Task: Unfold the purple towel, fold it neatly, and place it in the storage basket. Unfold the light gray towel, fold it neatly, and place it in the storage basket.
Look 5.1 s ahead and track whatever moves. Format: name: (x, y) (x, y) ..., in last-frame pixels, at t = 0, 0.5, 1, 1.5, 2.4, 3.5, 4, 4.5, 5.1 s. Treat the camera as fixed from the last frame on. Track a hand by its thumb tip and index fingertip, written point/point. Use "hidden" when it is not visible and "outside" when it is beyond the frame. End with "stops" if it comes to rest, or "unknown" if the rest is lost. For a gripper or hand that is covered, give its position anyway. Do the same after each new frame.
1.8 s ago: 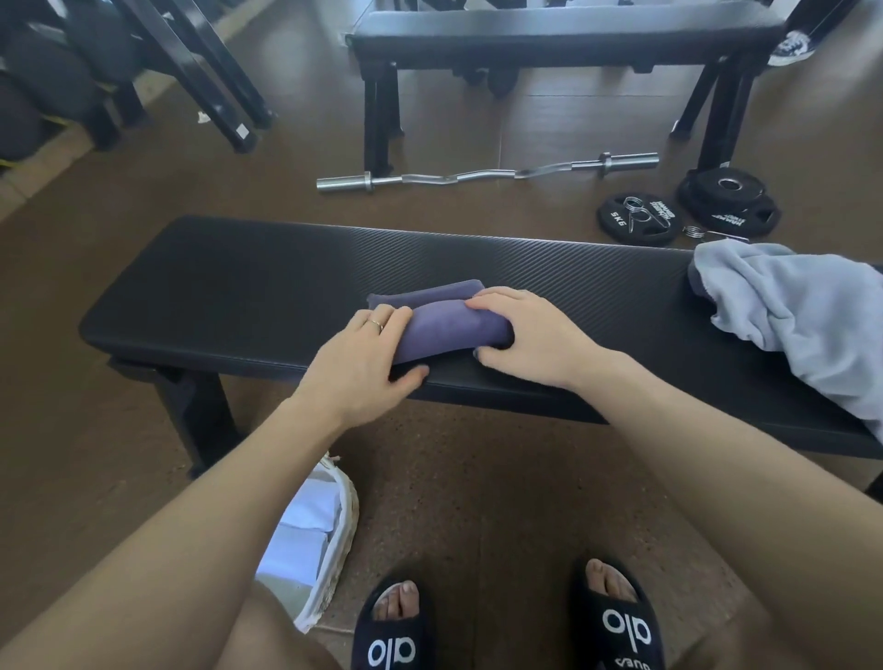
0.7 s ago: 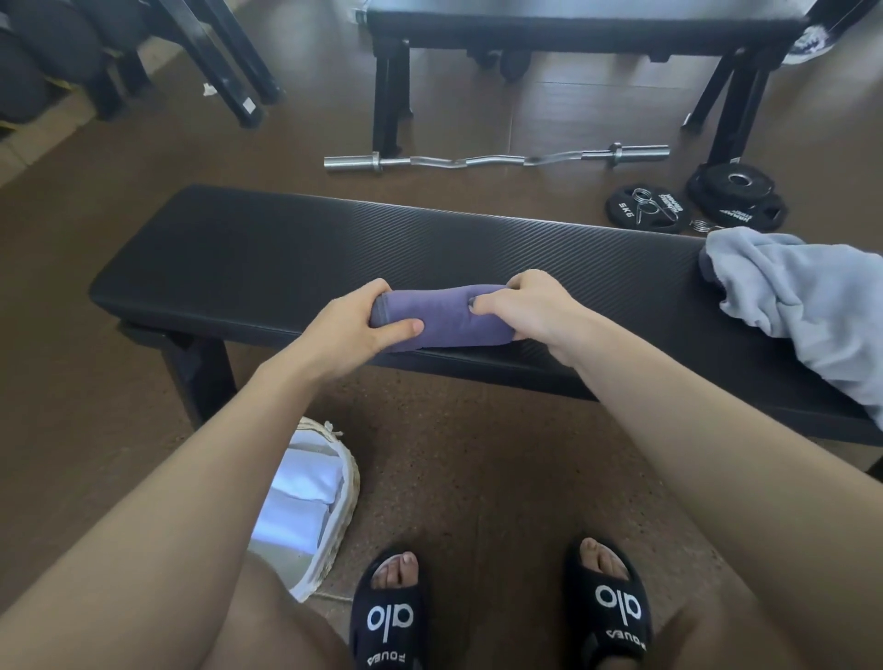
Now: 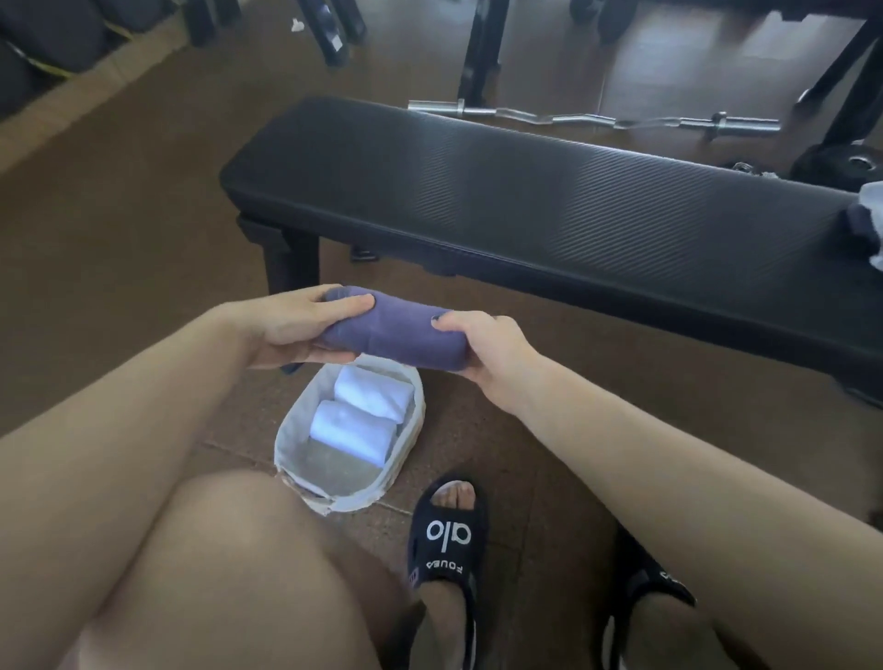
rolled purple towel: (396, 330) (370, 369) (373, 381) stops
light gray towel: (872, 221) hidden hidden hidden outside (837, 252) (782, 253) (736, 271) (707, 242)
crumpled purple towel: hidden hidden hidden hidden hidden hidden hidden (763, 242) (738, 275)
left hand: (377, 299)/(379, 305) (352, 360)/(351, 352) (362, 368)/(338, 351) (396, 345)/(373, 345) (772, 314)/(789, 265) (736, 214)/(711, 208) (751, 228)/(720, 241) (619, 203)/(636, 193) (669, 182)/(657, 209)
right hand: (430, 325)/(450, 323) (400, 377)/(406, 365) (403, 386)/(398, 380) (441, 340)/(433, 325) outside (843, 243)/(849, 227) (781, 224)/(785, 213) (853, 267)/outside (740, 276)/(739, 262)

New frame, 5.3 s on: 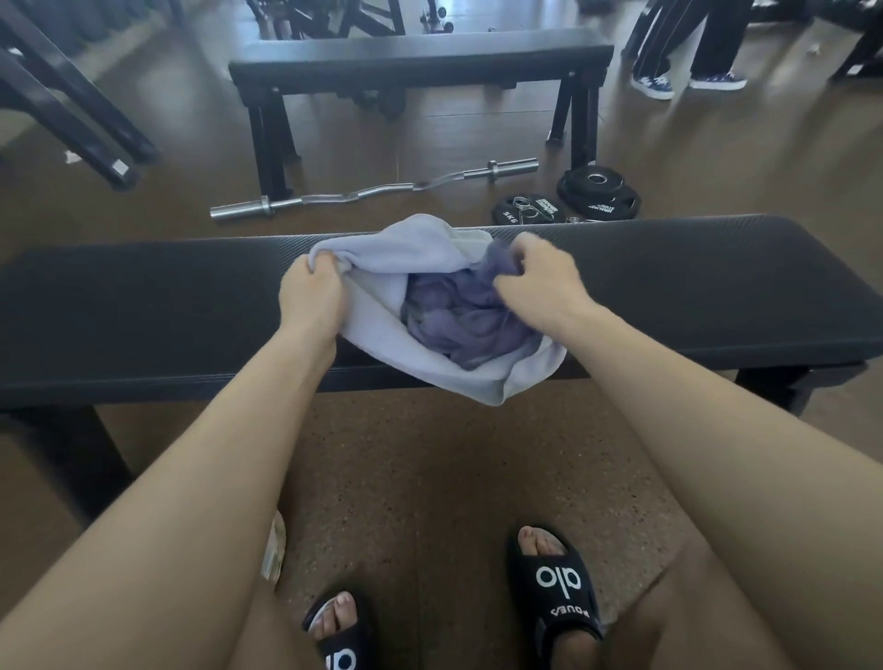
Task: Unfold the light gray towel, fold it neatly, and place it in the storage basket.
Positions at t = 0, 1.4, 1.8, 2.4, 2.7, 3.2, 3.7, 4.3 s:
light gray towel: (393, 307) (437, 318) (416, 308) (341, 306) (341, 210) (295, 193) (304, 294) (300, 315)
crumpled purple towel: (469, 312) (644, 269) (622, 269) stops
left hand: (327, 258)/(345, 265) (356, 303)/(348, 295) (284, 295)/(300, 287) (178, 287)/(146, 290) (138, 151)/(116, 124) (66, 183)/(87, 191) (119, 377)/(104, 350) (60, 389)/(59, 372)
right hand: (507, 280)/(505, 274) (558, 281)/(563, 246) (475, 396)/(456, 330) (437, 300)/(462, 309) (469, 125)/(483, 146) (471, 224)/(473, 217) (502, 342)/(504, 332) (493, 349)/(489, 353)

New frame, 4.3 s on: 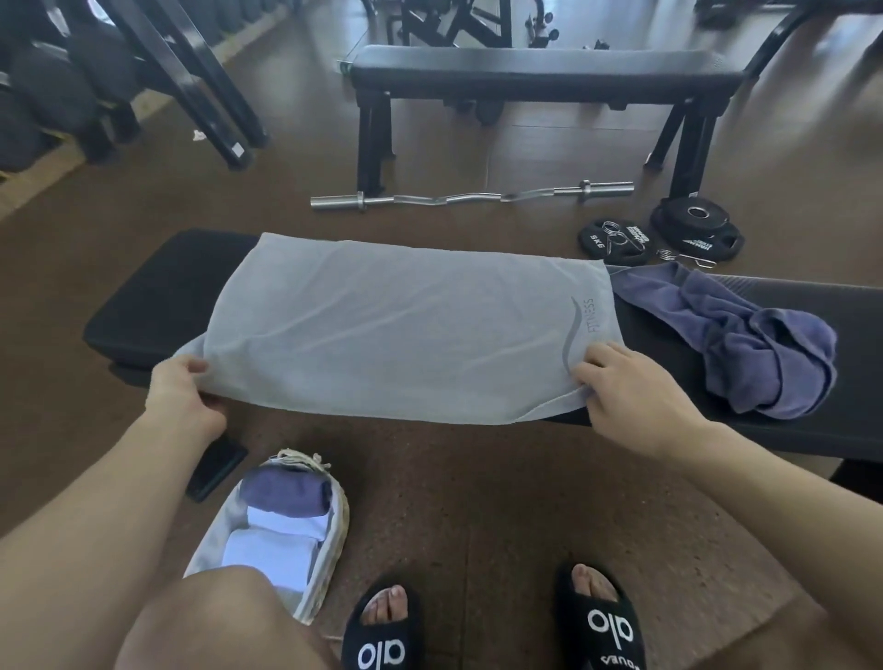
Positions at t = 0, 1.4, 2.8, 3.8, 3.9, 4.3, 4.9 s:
light gray towel: (414, 332) (479, 328) (492, 346) (477, 336) (480, 338) stops
left hand: (208, 364)/(205, 347) (454, 339)/(465, 340) (399, 328)/(371, 295) (380, 305)/(355, 299) (382, 320)/(351, 302) (458, 382)/(449, 366) (412, 351)/(419, 342)
right hand: (593, 395)/(588, 398) (617, 384)/(632, 401) (493, 332)/(510, 335) (521, 279)/(516, 273) (505, 289)/(505, 285) (522, 281)/(529, 274) (523, 294)/(502, 260)

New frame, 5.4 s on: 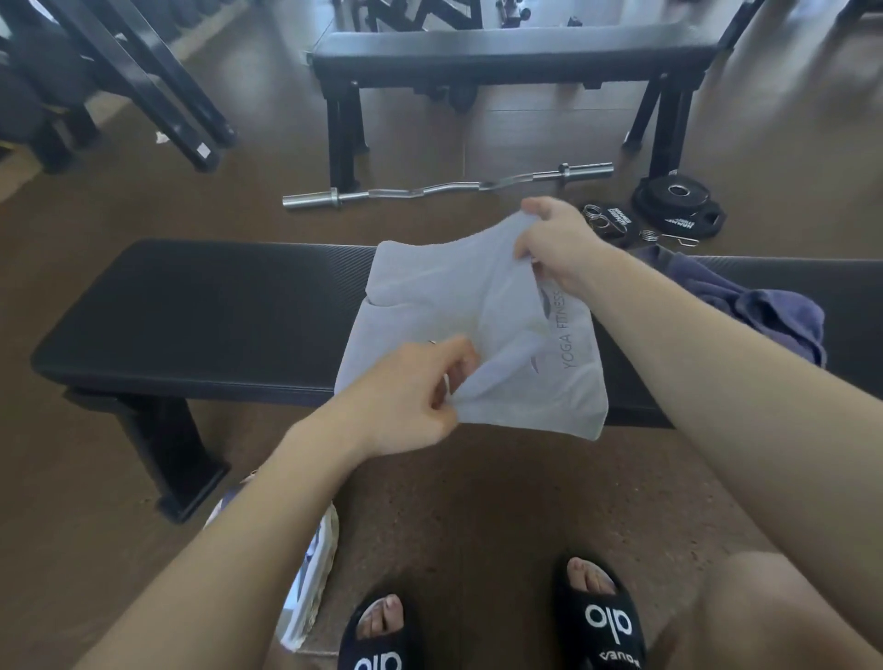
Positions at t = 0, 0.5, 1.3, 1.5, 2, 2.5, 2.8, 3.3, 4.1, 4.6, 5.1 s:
light gray towel: (476, 329) (467, 340) (472, 344) (473, 349) (470, 345) (472, 341) (473, 338) (478, 340) (488, 343) stops
left hand: (443, 408)/(465, 385) (365, 350)/(339, 338) (362, 355)/(338, 355) (374, 330)/(355, 330) (381, 275)/(377, 278) (387, 255)/(381, 266) (391, 290)/(370, 267) (372, 347)/(352, 333) (380, 338)/(362, 339) (376, 345)/(370, 360) (389, 361)/(365, 362)
right hand: (523, 250)/(521, 204) (533, 320)/(549, 262) (565, 372)/(563, 308) (558, 364)/(574, 316) (546, 276)/(538, 262) (557, 271)/(571, 248) (544, 306)/(560, 269) (575, 356)/(567, 291) (576, 374)/(587, 319) (572, 411)/(572, 333) (601, 399)/(585, 328)

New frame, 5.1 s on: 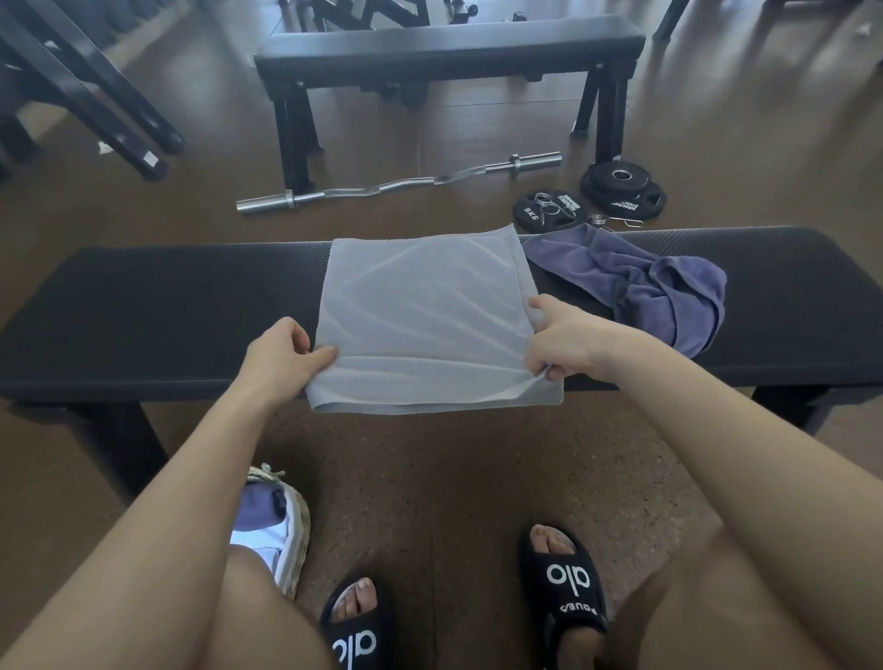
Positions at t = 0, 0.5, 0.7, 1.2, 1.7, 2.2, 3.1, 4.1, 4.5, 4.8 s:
light gray towel: (429, 322) (439, 329) (440, 330) (444, 326) (438, 326) (435, 321) (445, 331) stops
left hand: (335, 348)/(311, 351) (344, 292)/(323, 261) (340, 264)/(338, 239) (355, 237)/(345, 245) (344, 236)/(324, 238) (353, 328)/(320, 324) (350, 391)/(342, 382) (367, 419)/(334, 387) (399, 445)/(364, 386) (386, 437)/(371, 396)
right hand: (531, 366)/(518, 303) (504, 285)/(512, 257) (506, 251)/(510, 234) (526, 235)/(521, 227) (504, 252)/(521, 235) (535, 335)/(556, 305) (579, 355)/(566, 349) (570, 370)/(567, 381) (567, 361)/(565, 379) (571, 358)/(564, 373)

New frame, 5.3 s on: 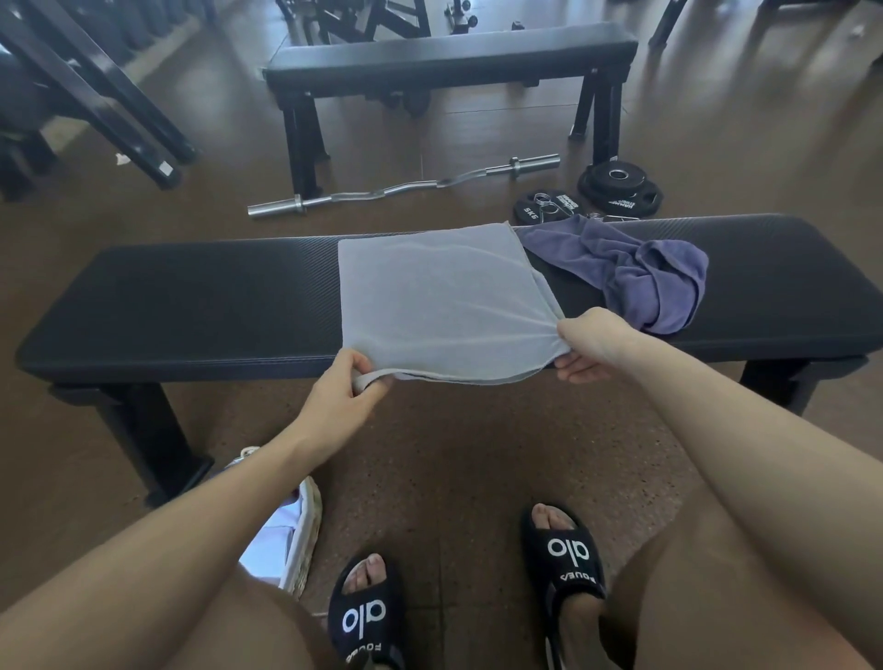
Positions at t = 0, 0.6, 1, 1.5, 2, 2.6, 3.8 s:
left hand: (389, 375)/(372, 373) (358, 392)/(360, 373) (355, 397)/(364, 388) (342, 399)/(341, 390) (343, 318)/(338, 303) (358, 250)/(359, 243) (361, 235)/(348, 206)
right hand: (563, 332)/(558, 354) (571, 335)/(564, 351) (553, 345)/(548, 351) (563, 359)/(557, 364) (536, 295)/(537, 286) (518, 225)/(517, 231) (503, 220)/(496, 212)

